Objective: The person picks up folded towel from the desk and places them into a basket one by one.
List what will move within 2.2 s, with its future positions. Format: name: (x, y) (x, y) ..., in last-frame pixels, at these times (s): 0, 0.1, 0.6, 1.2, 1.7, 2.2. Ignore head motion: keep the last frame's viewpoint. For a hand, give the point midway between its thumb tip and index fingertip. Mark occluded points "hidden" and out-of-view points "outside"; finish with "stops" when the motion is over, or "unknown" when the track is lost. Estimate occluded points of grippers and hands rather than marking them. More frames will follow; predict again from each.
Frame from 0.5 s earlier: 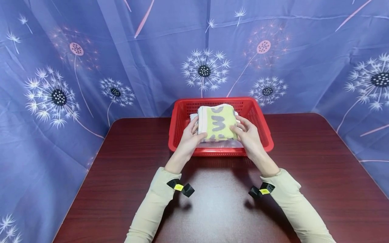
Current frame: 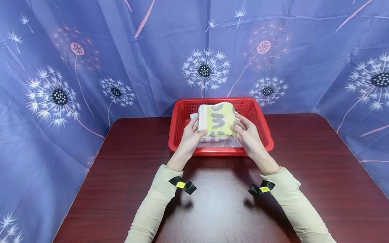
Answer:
folded yellow towel with gray pattern: (217, 120) (217, 118) (217, 114) (216, 112) (215, 111) (214, 114)
left hand: (205, 123) (205, 122) (205, 119) (204, 116) (204, 114) (202, 117)

